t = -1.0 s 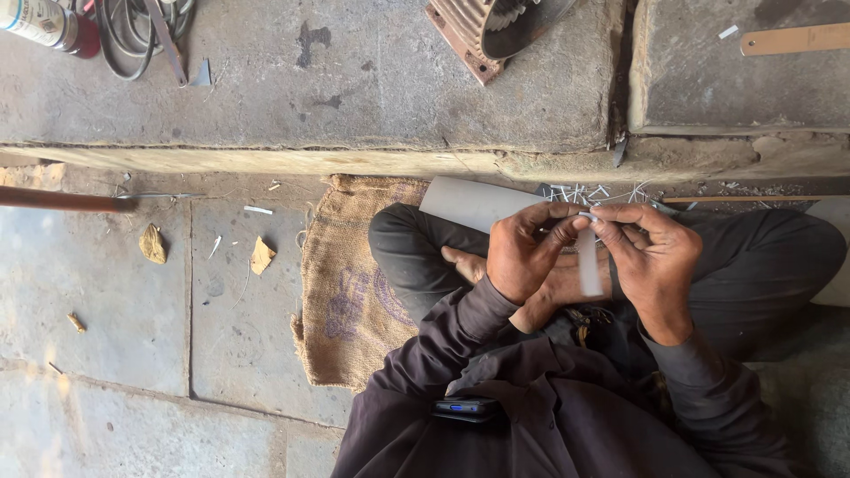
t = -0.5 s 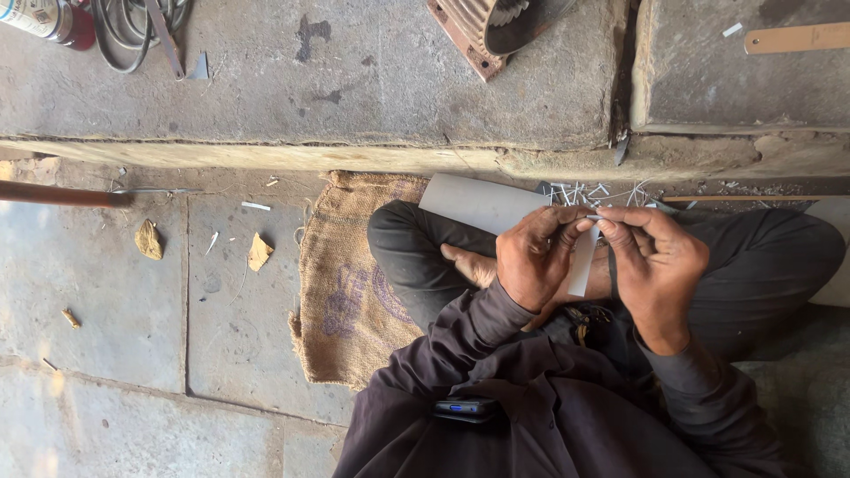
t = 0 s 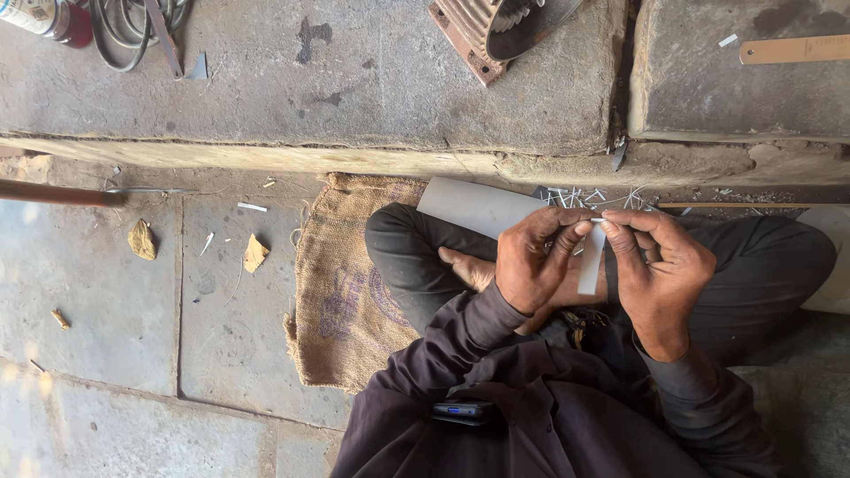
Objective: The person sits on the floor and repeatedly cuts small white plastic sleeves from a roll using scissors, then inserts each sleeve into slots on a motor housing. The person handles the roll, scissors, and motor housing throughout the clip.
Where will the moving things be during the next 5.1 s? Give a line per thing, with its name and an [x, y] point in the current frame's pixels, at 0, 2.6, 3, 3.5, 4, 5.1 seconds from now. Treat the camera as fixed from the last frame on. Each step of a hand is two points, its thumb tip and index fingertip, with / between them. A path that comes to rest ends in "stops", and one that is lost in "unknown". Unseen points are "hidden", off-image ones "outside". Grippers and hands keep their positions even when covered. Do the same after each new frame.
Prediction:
left hand: [588, 228]/[589, 211] [556, 215]/[557, 188] [568, 217]/[567, 191] [576, 217]/[576, 203] [586, 222]/[588, 205] [594, 221]/[591, 203]

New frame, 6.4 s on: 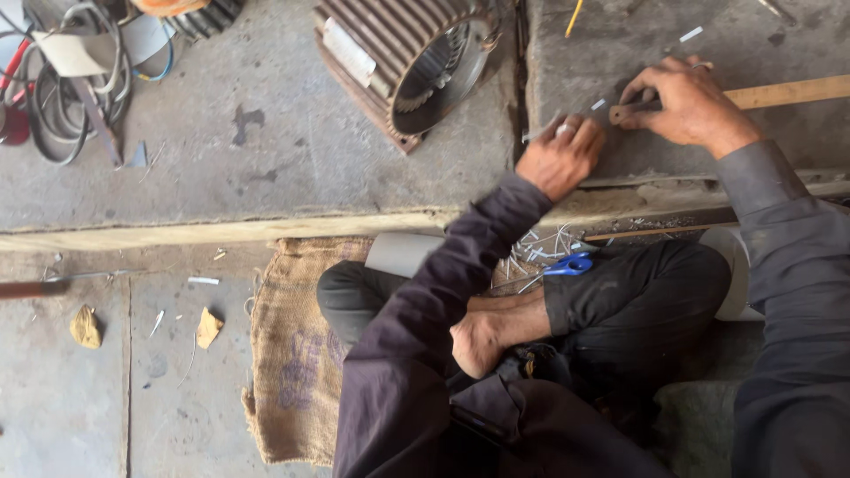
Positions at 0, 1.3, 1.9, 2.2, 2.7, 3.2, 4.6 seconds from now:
narrow white plastic strip: [545, 133] [566, 143] [563, 129] [562, 132] [564, 141] [568, 135] [559, 144]
long metal ruler: [764, 96] [710, 122] [758, 117] [745, 118] [730, 125] [768, 117] outside
left hand: [588, 154]/[596, 128] [613, 197]/[600, 146] [609, 192]/[596, 130] [604, 195]/[592, 138] [580, 185]/[593, 147] [585, 176]/[595, 142] [586, 186]/[593, 144]
right hand: [620, 127]/[628, 99] [612, 133]/[613, 122] [605, 124]/[605, 105] [606, 125]/[605, 109] [612, 142]/[608, 128] [611, 133]/[612, 116] [596, 131]/[603, 122]

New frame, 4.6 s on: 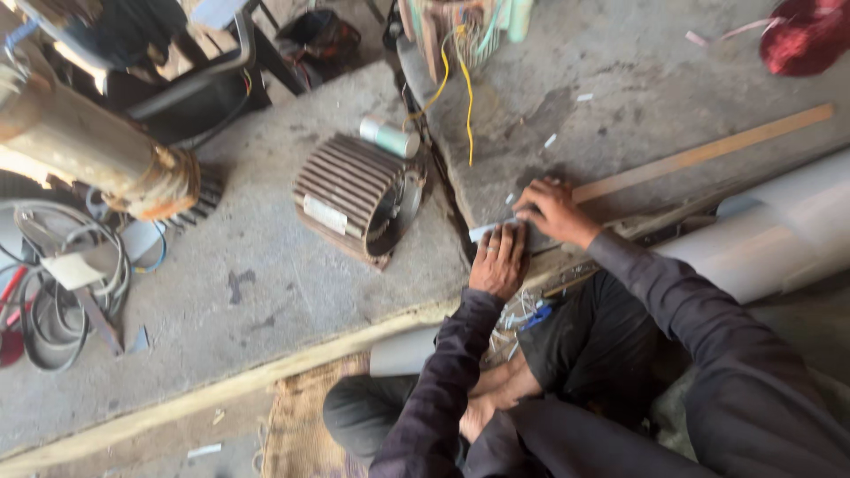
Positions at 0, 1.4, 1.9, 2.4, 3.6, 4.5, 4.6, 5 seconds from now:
narrow white plastic strip: [494, 230] [502, 227] [504, 247] [501, 250] [506, 240] [473, 224] [471, 223] [487, 228]
long metal ruler: [680, 161] [684, 148] [653, 160] [653, 160] [653, 160] [639, 165] [635, 166] [617, 171]
left hand: [527, 255]/[519, 223] [509, 256]/[506, 228] [501, 261]/[509, 239] [503, 267]/[506, 250] [505, 247]/[498, 238] [508, 223]/[496, 214] [506, 222]/[497, 214] [524, 255]/[516, 232]

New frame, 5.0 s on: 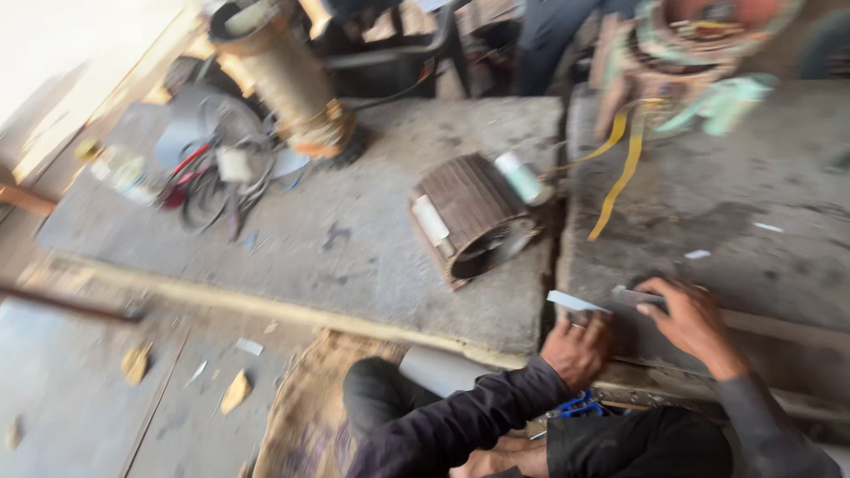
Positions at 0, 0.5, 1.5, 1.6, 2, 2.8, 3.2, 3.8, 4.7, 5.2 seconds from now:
long metal ruler: [764, 325] [839, 325] [756, 326] [761, 325] [751, 330] [726, 332] [749, 339] [773, 352] [742, 333] [742, 333]
left hand: [601, 351]/[605, 324] [602, 350]/[602, 316] [610, 352]/[609, 317] [599, 348]/[610, 325] [611, 360]/[610, 322] [596, 348]/[613, 321] [603, 358]/[600, 316] [617, 358]/[605, 307] [605, 365]/[616, 321] [604, 363]/[613, 320]
right hand: [636, 307]/[643, 289] [644, 282]/[657, 289] [624, 308]/[637, 301] [628, 306]/[641, 302] [619, 316]/[634, 313] [613, 301]/[622, 293] [614, 312]/[620, 306] [620, 321]/[623, 311] outside unknown

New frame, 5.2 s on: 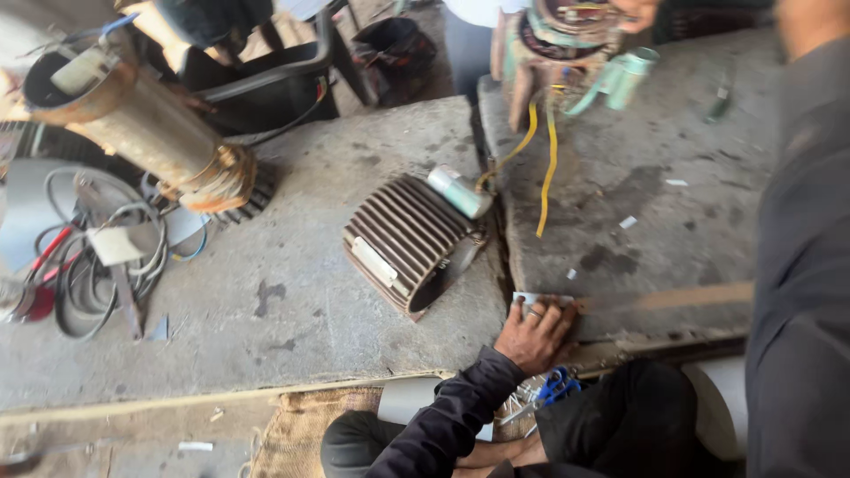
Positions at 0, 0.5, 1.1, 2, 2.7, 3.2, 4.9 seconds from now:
narrow white plastic strip: [545, 300] [540, 293] [543, 296] [542, 297] [539, 302] [566, 380] [511, 361]
long metal ruler: [677, 296] [677, 296] [717, 296] [715, 309] [765, 282] [649, 296] [649, 296]
left hand: [574, 345]/[571, 301] [571, 339]/[562, 298] [572, 341]/[566, 300] [573, 346]/[558, 297] [559, 335]/[557, 303] [569, 357]/[566, 349] [480, 349]/[489, 329]

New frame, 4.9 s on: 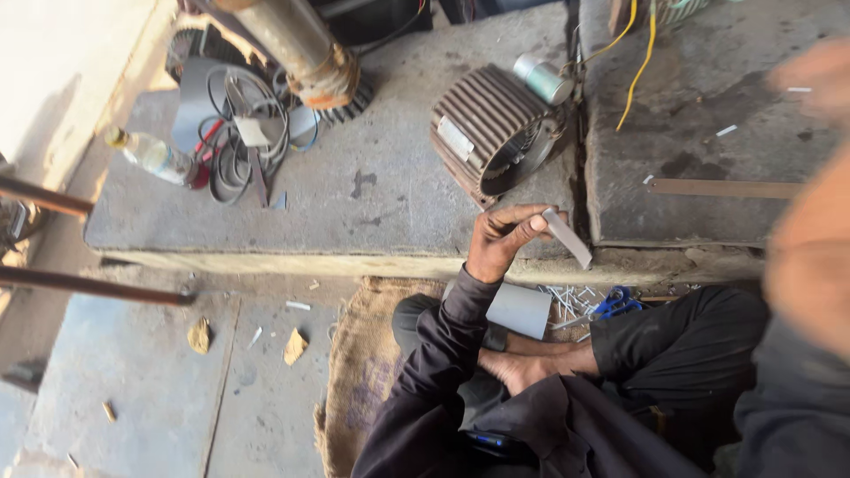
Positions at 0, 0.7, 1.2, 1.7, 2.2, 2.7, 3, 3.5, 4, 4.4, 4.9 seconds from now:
narrow white plastic strip: [568, 238] [562, 251] [552, 262] [553, 251] [554, 269] [562, 264] [553, 263] [542, 259] [538, 247] stops
left hand: [541, 223]/[551, 209] [545, 236]/[556, 223] [533, 247]/[541, 238] [539, 244]/[545, 234] [535, 259]/[542, 247] [538, 260]/[543, 246] [530, 264]/[531, 251] [529, 264]/[530, 252] [523, 257]/[524, 247] [523, 255]/[524, 239] [524, 252]/[524, 240]
right hand: [849, 281]/[759, 125] [568, 295]/[553, 232] [553, 304]/[544, 245] [555, 262]/[557, 234] [548, 298]/[543, 254] [553, 303]/[547, 249] [536, 270]/[545, 248] [536, 260]/[541, 247] [529, 251]/[534, 234] stops

